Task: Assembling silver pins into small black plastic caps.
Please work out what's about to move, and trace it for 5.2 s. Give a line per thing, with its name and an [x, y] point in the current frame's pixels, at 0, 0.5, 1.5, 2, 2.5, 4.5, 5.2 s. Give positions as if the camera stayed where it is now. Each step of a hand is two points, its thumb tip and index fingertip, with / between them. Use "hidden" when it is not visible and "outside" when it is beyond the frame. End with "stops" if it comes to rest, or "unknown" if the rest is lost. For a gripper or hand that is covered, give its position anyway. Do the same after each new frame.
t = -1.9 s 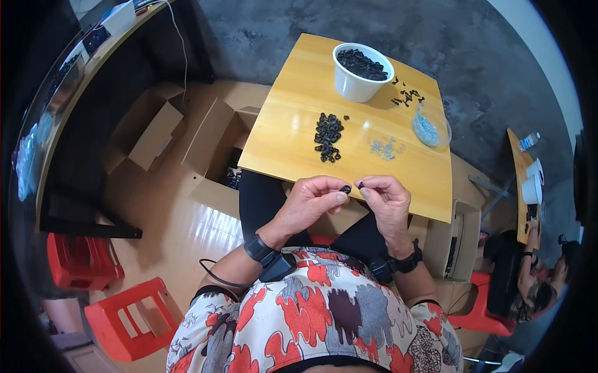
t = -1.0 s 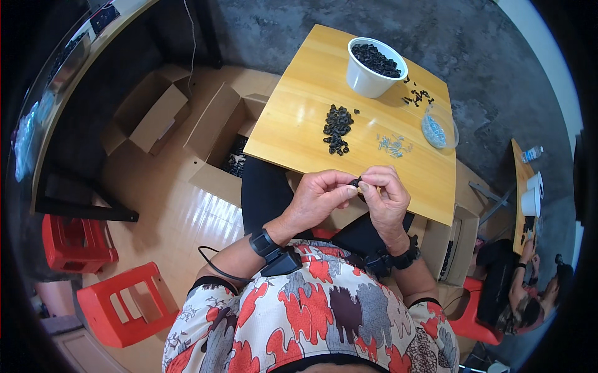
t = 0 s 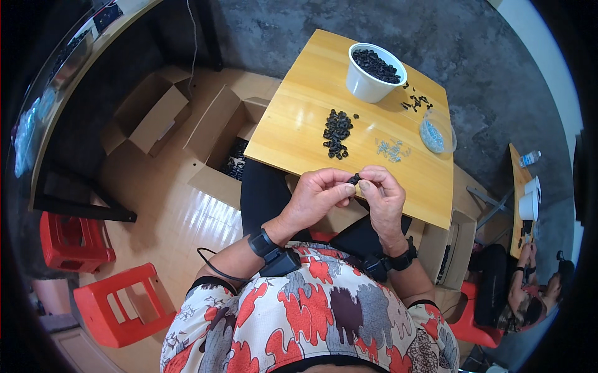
left hand: [351, 187]/[355, 181] [345, 183]/[354, 180] [345, 181]/[350, 180] [348, 194]/[350, 202] [343, 188]/[347, 197] [270, 147]/[271, 141] [307, 159]/[307, 155]
right hand: [361, 184]/[363, 175] [344, 192]/[355, 173] [346, 191]/[358, 179] [343, 200]/[364, 190] [339, 193]/[351, 180] [350, 134]/[354, 132] [342, 132]/[342, 123]

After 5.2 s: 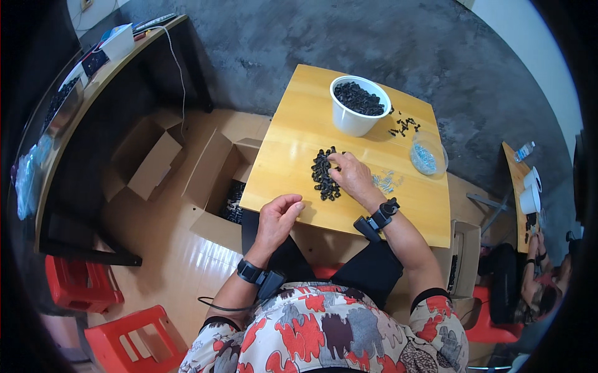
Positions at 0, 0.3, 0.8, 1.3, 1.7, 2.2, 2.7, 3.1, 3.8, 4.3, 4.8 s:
small black plastic cap: hidden [334, 168] [342, 196] [336, 218] [332, 219] [330, 222] [322, 210] [331, 201] [329, 203] [353, 214] hidden
small silver pin: hidden hidden hidden hidden hidden hidden [387, 192] hidden hidden [370, 202] [364, 217]
left hand: [301, 204]/[301, 199] [310, 196]/[310, 190] [326, 204]/[335, 199] [333, 221]/[340, 219] [329, 225]/[336, 220] [327, 226]/[335, 223] [320, 215]/[326, 213] [331, 207]/[333, 207] [331, 209]/[332, 210] [351, 217]/[348, 217] [360, 213]/[361, 210]
right hand: [333, 171]/[333, 161] [335, 173]/[337, 165] [345, 204]/[347, 192] [339, 225]/[342, 217] [384, 203]/[388, 193] [385, 191]/[389, 187] [387, 197]/[392, 189] [406, 182]/[409, 177] [401, 181]/[404, 182] [374, 209]/[372, 203] [364, 222]/[367, 217]

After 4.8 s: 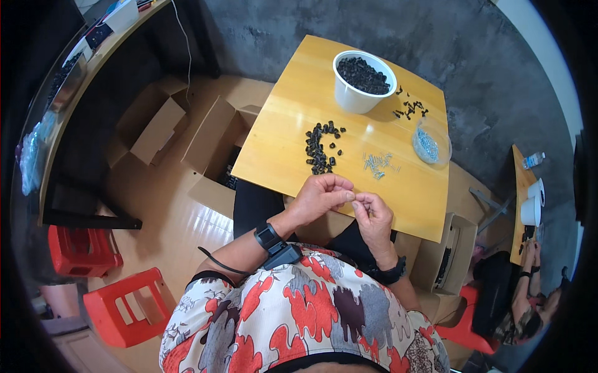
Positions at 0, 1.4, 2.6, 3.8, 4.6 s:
small black plastic cap: hidden [349, 183] [327, 180] [332, 182] [334, 183]
small black plastic insert: [339, 152] [339, 152] [340, 153] [335, 178] [337, 179]
small silver pin: [354, 198] [353, 184] [327, 179] hidden hidden
left hand: [350, 194]/[351, 191] [346, 189]/[350, 182] [323, 185]/[329, 179] stops
right hand: [353, 203]/[357, 199] [358, 186]/[358, 179] [344, 156]/[343, 153] [339, 181]/[339, 175] [339, 184]/[341, 179]

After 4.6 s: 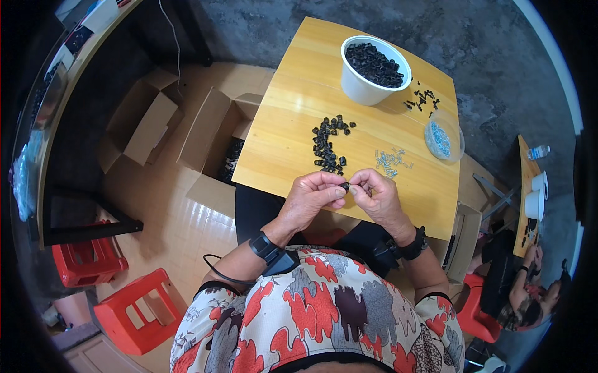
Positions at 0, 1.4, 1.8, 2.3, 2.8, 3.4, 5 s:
small black plastic insert: [349, 185] [364, 180] [354, 183] [348, 183] hidden hidden [354, 182]
left hand: [338, 190]/[342, 181] [339, 186]/[342, 178] [343, 188]/[346, 180] [343, 188]/[345, 181] [343, 187]/[344, 182] [343, 181]/[351, 185] [354, 193]/[360, 197]
right hand: [351, 188]/[353, 183] [364, 182]/[365, 175] [358, 187]/[356, 176] [357, 186]/[355, 179] [350, 186]/[347, 178] [344, 195]/[346, 179] [350, 193]/[358, 177]

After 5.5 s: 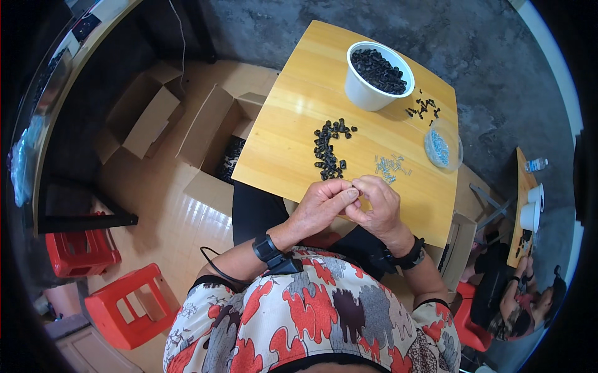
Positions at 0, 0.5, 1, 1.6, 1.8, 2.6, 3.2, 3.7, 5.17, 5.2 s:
small black plastic cap: [357, 193] [358, 196] [360, 194] [365, 191] [364, 189] [331, 177] hidden hidden hidden hidden
small black plastic cap: [343, 164] [343, 164] [343, 164] [343, 164] [343, 164] [343, 164] [343, 164] [346, 173] [341, 183] [342, 183]
left hand: [353, 192]/[360, 198] [356, 203]/[364, 209] [358, 199]/[366, 203] [361, 198]/[370, 201] [361, 196]/[368, 201] [328, 183]/[336, 186] [218, 141]/[211, 134] [336, 174]/[339, 168] [337, 186]/[336, 180] [337, 187]/[336, 180]
right hand: [350, 199]/[358, 183] [350, 206]/[363, 185] [351, 204]/[363, 183] [354, 203]/[363, 181] [354, 199]/[367, 182] [334, 200]/[349, 184] [349, 172]/[349, 159] [349, 179]/[353, 167] [370, 169]/[373, 163] [374, 165]/[377, 160]

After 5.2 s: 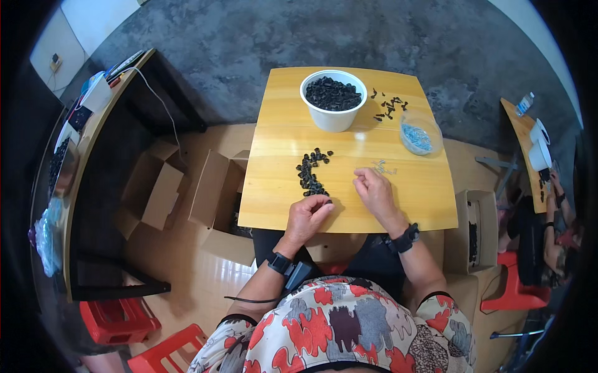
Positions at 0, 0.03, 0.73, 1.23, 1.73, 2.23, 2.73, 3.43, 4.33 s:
small black plastic cap: [329, 201] [330, 201] [326, 195] [317, 188] [313, 200] [322, 193] [320, 196] [316, 200] [307, 195]
small silver pin: hidden hidden hidden hidden [345, 194] [332, 200] [330, 202] hidden hidden
left hand: [331, 206]/[329, 201] [331, 207]/[329, 201] [329, 202]/[330, 195] [314, 193]/[319, 190] [313, 201]/[316, 194] [320, 194]/[325, 192] [325, 199]/[331, 196] [321, 207]/[326, 199] [317, 201]/[319, 192]
right hand: [356, 182]/[357, 175] [359, 177]/[359, 171] [357, 170]/[360, 168] [346, 187]/[345, 183] [347, 196]/[348, 194] [340, 199]/[339, 193] [337, 201]/[334, 196] [331, 188]/[329, 179] [338, 199]/[340, 193]

